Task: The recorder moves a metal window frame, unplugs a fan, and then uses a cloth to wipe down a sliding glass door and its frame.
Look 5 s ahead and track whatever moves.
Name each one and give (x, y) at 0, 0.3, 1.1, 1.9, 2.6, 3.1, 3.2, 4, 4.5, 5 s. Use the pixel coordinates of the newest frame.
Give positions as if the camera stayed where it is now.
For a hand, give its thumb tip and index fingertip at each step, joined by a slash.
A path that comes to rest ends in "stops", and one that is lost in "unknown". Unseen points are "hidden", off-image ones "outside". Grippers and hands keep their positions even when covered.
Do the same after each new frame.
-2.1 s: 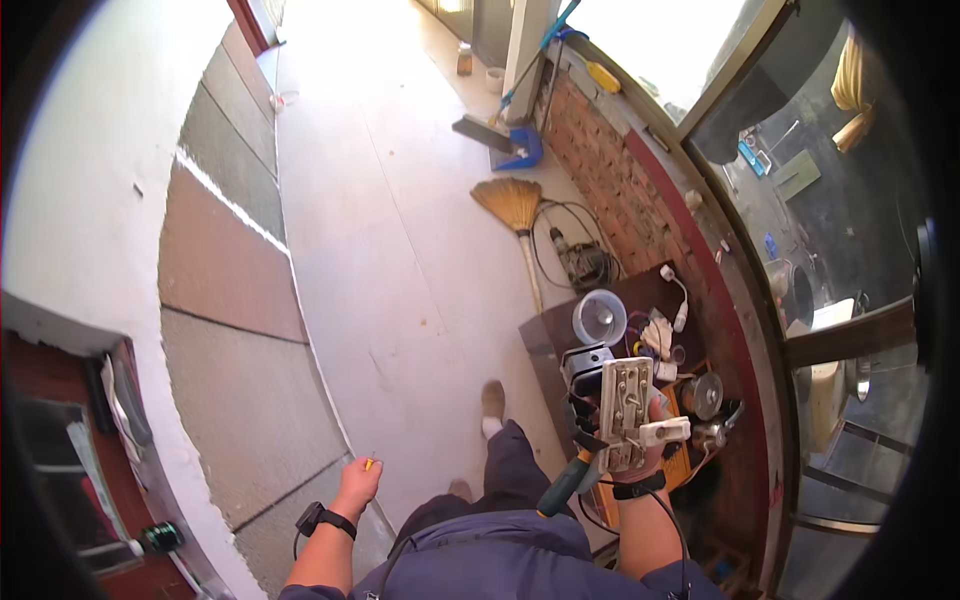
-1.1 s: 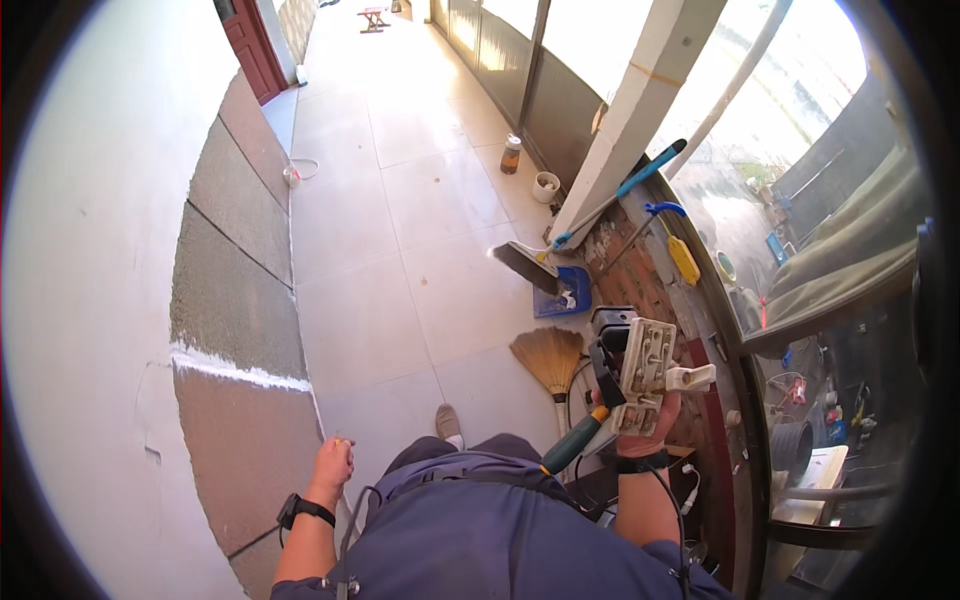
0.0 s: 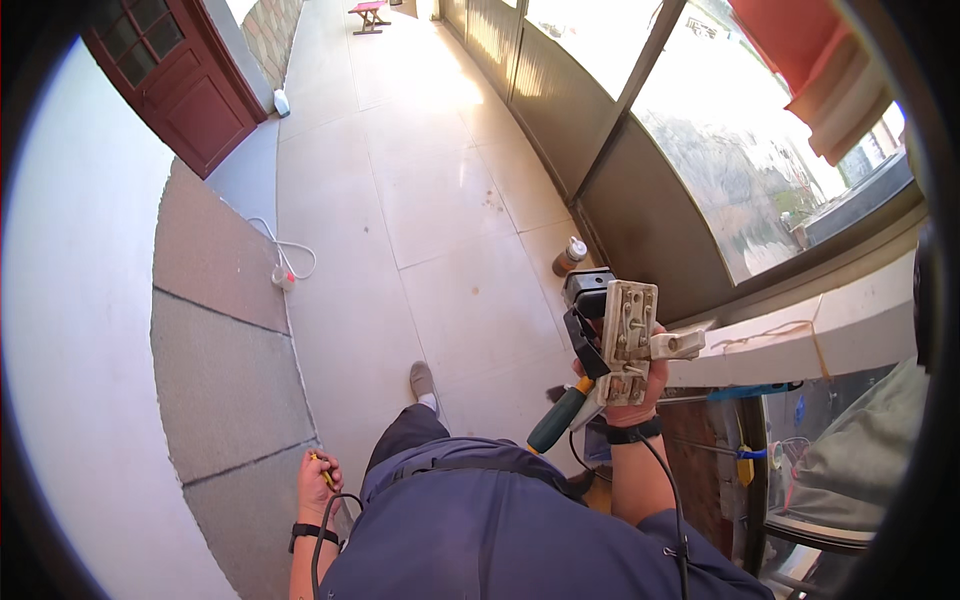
white ceramic knife switch: (629, 342) (565, 208) (463, 34) (500, 6) outside outside outside outside outside outside
green and yellow screwdriver: (561, 415) (494, 275) (422, 58) (460, 16) outside outside outside outside outside outside
black plastic switch cover: (590, 289) (529, 164) (447, 24) outside outside outside outside outside outside outside
black plastic switch cover: (583, 343) (522, 211) (439, 39) (483, 8) outside outside outside outside outside outside
flat grey metal plate: (586, 409) (521, 271) (436, 55) (469, 16) outside outside outside outside outside outside
screws with yellow wall plugs: (324, 472) (270, 323) (289, 153) outside outside outside hidden hidden hidden hidden
metal-framed glass door: (698, 172) (698, 172) (698, 172) (698, 172) outside outside outside outside outside outside
left hand: (325, 465)/(321, 457) (275, 315)/(271, 307) (290, 141)/(294, 147) outside outside outside outside outside (499, 6)/(496, 7) (458, 16)/(455, 18)
right hand: (664, 328)/(617, 302) (606, 198)/(559, 173) (483, 24)/(461, 26) (516, 1)/(506, 2) outside outside outside outside outside outside

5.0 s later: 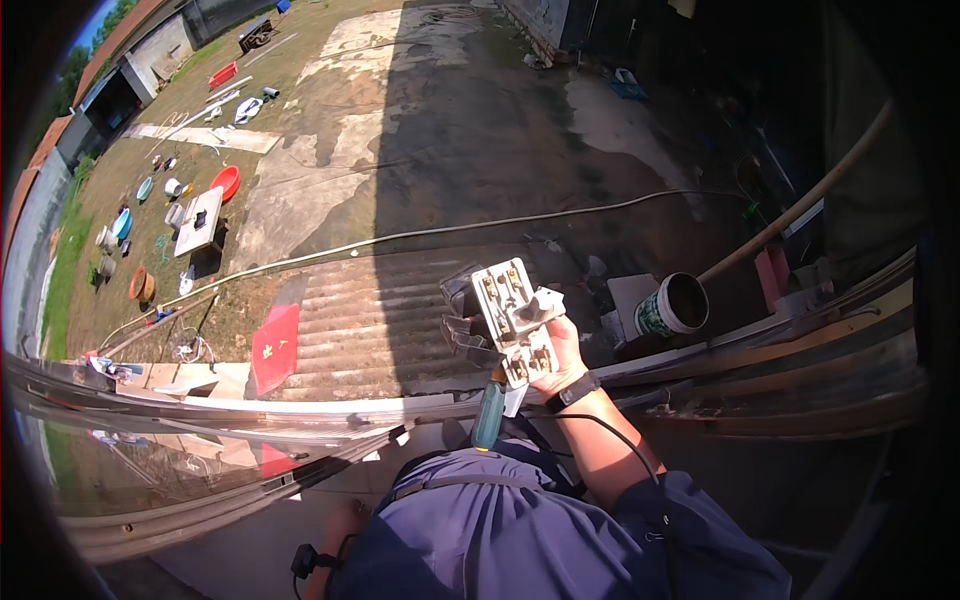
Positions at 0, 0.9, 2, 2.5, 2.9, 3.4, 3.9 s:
white ceramic knife switch: (514, 322) (569, 164) (464, 118) (401, 120) (336, 142) (312, 198) (319, 245)
green and yellow screwdriver: (489, 411) (531, 217) (445, 166) (409, 159) (364, 174) (361, 211) (375, 244)
black plastic switch cover: (461, 289) (536, 144) (437, 111) (372, 125) (308, 161) (300, 229) (313, 280)
black plastic switch cover: (471, 339) (539, 170) (445, 131) (388, 137) (332, 163) (321, 217) (333, 261)
flat grey metal plate: (516, 396) (552, 214) (461, 158) (417, 147) (365, 162) (354, 201) hidden
screws with yellow wall plugs: hidden hidden hidden hidden hidden (576, 403) (671, 433)
metal-framed glass door: (750, 367) (750, 367) (750, 367) (750, 367) (750, 367) (750, 367) (689, 355)
left hand: (367, 509)/(359, 510) (386, 402)/(379, 411) (380, 353)/(379, 365) (413, 372)/(417, 383) (453, 375)/(459, 383) (569, 406)/(568, 398) (660, 438)/(665, 437)
right hand: (542, 299)/(508, 295) (595, 155)/(564, 144) (485, 104)/(458, 104) (410, 104)/(392, 113) (334, 125)/(318, 142) (302, 189)/(300, 213) (301, 233)/(304, 259)

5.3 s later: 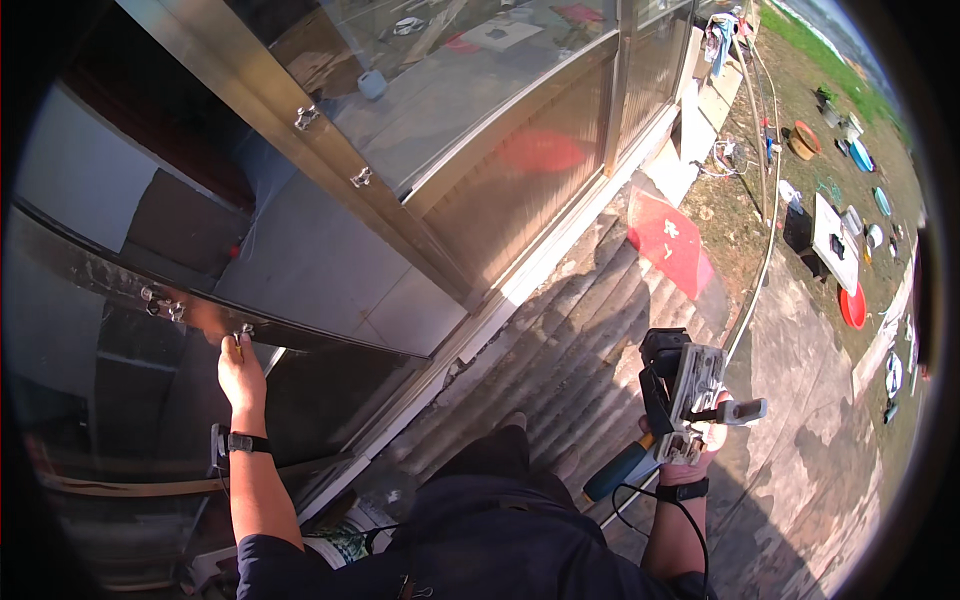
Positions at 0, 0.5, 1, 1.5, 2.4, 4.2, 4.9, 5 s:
white ceramic knife switch: (691, 402) (705, 427) (706, 424) (701, 425) (733, 592) outside outside outside
green and yellow screwdriver: (619, 466) (627, 484) (630, 482) (624, 483) (686, 587) outside outside outside
black plastic switch cover: (665, 351) (684, 374) (683, 370) (677, 371) (758, 556) outside outside outside
black plastic switch cover: (655, 400) (669, 421) (670, 418) (664, 419) (728, 572) outside outside outside
flat grey metal plate: hidden hidden hidden hidden (689, 598) outside outside outside
screws with yellow wall plugs: (237, 339) (275, 273) (294, 248) (310, 230) (556, 343) outside outside outside
metal-framed glass door: (173, 427) (183, 385) (183, 372) (190, 367) hidden hidden hidden hidden
left hand: (247, 331)/(246, 346) (284, 268)/(279, 283) (302, 246)/(296, 256) (318, 229)/(309, 240) (563, 349)/(548, 345) outside outside outside
right hand: (733, 399)/(702, 373) (739, 421)/(712, 393) (742, 418)/(710, 390) (736, 419)/(706, 392) outside/(750, 581) outside outside outside

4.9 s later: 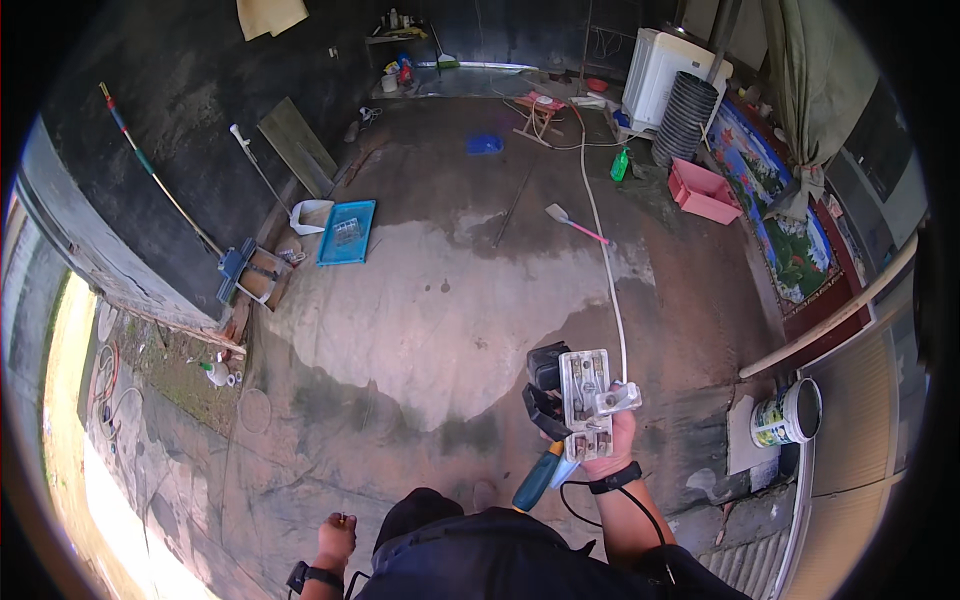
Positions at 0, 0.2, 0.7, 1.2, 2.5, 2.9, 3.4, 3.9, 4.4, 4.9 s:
white ceramic knife switch: (588, 402) (561, 319) (493, 135) (482, 65) (460, 17) (464, 13) (460, 7) (460, 10) (441, 10) (432, 17)
green and yellow screwdriver: (538, 475) (515, 387) (452, 163) (456, 81) (443, 25) (446, 23) (447, 15) (450, 16) (431, 14) (424, 18)
black plastic switch cover: (547, 364) (526, 286) (475, 126) (467, 63) (452, 17) (459, 15) (456, 11) (453, 13) (436, 15) (426, 22)
black plastic switch cover: (545, 412) (521, 328) (465, 144) (461, 71) (447, 20) (454, 18) (453, 12) (453, 14) (435, 15) (426, 22)
flat grey metal plate: (564, 469) (539, 382) (469, 160) (470, 78) hidden hidden hidden hidden hidden hidden
screws with yellow wall plugs: (343, 520) (335, 459) (338, 217) hidden hidden hidden hidden hidden (394, 32) (399, 32)
left hand: (353, 517)/(353, 524) (343, 460)/(343, 469) (344, 230)/(341, 237) (343, 201)/(347, 191) (374, 95)/(374, 98) (391, 66)/(388, 69) (396, 52)/(395, 54) (399, 43)/(400, 44) stops
right hand: (612, 391)/(578, 380) (586, 307)/(553, 297) (514, 126)/(494, 126) (497, 60)/(480, 61) (468, 14)/(459, 15) (470, 9)/(463, 13) (466, 4)/(459, 7) (465, 6)/(457, 10) (446, 6)/(441, 10) (436, 15)/(431, 19)

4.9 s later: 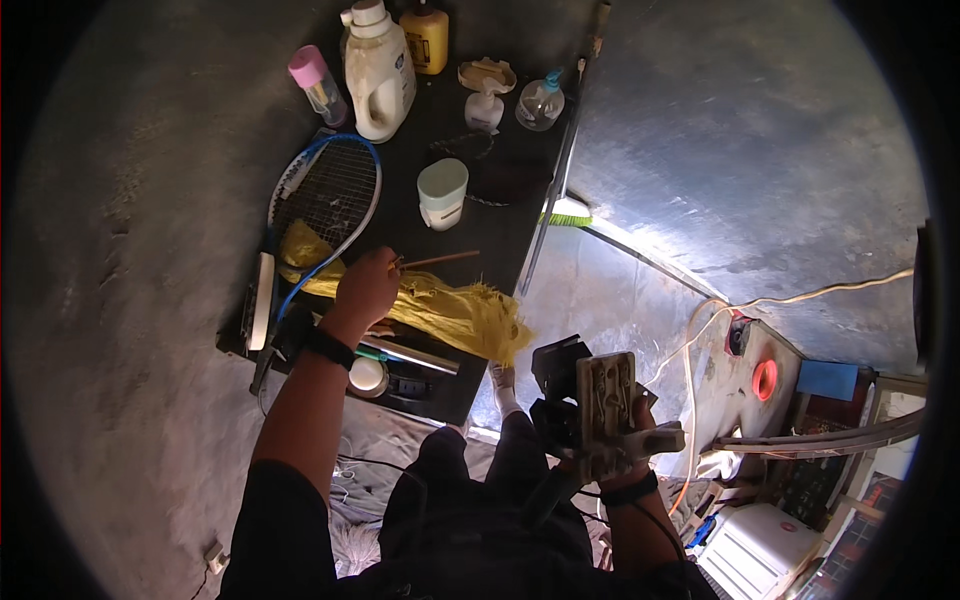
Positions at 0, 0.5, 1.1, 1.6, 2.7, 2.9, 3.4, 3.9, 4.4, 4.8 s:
white ceramic knife switch: (607, 414) (604, 383) (562, 370) (503, 411) (505, 362) (493, 361) (502, 346) (503, 347) (462, 350) (451, 360)
green and yellow screwdriver: (552, 492) (557, 468) hidden hidden (500, 444) (490, 448) (490, 429) (493, 432) (477, 428) (471, 428)
black plastic switch cover: (559, 366) (556, 342) (511, 334) (419, 370) (392, 235) stops
black plastic switch cover: (557, 424) (558, 393) (516, 392) (459, 445) (462, 377) (446, 377) (372, 315) (368, 261) stops
flat grey metal plate: hidden hidden (599, 348) (536, 374) (538, 337) (526, 336) (538, 325) (539, 328) (495, 372) (491, 376)
left hand: (394, 272)/(391, 263) (407, 247)/(405, 240) (465, 347)/(462, 332) (433, 391)/(427, 354) (419, 365)/(410, 340) (460, 409)/(436, 356) (388, 337)/(360, 305) (378, 315)/(350, 288) (472, 386)/(448, 344) (462, 385)/(434, 347)
right hand: (642, 398)/(598, 384) (633, 367)/(595, 356) (602, 345)/(546, 350) (530, 381)/(479, 393) (531, 332)/(489, 339) (518, 331)/(476, 342) (527, 320)/(482, 322) (526, 326)/(487, 331) (484, 334)/(457, 335) (468, 345)/(445, 339)

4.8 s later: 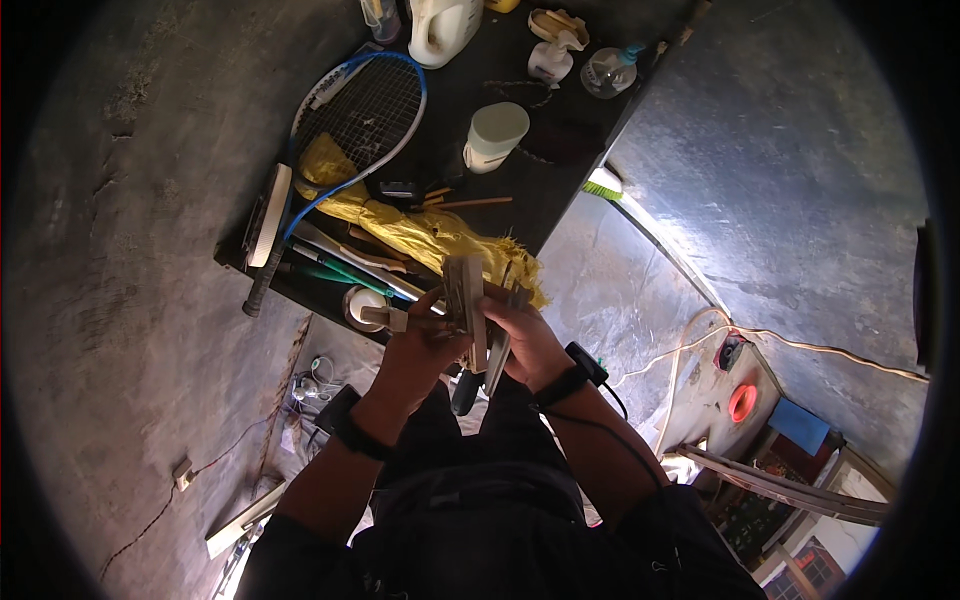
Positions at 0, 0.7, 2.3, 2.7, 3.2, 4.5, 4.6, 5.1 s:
white ceramic knife switch: (463, 312) (440, 320) (387, 336) (387, 338) (391, 338) (537, 358) (544, 358) (579, 377)
green and yellow screwdriver: (468, 385) (493, 377) (418, 263) (418, 263) (418, 263) (415, 271) (406, 272) (374, 268)
flat grey metal plate: (502, 339) (515, 331) (480, 285) (473, 271) (472, 255) stops
left hand: (470, 341)/(447, 294) (443, 349)/(422, 307) (394, 363)/(376, 332) (394, 364)/(374, 333) (395, 366)/(376, 334) (420, 302)/(410, 281) (406, 297)/(398, 271) (386, 289)/(379, 263)
right hand: (486, 302)/(462, 289) (493, 306)/(477, 293) (464, 244)/(465, 249) (476, 251)/(470, 240) (483, 239)/(481, 224) (574, 325)/(529, 324) (582, 327)/(537, 324) (616, 356)/(573, 342)

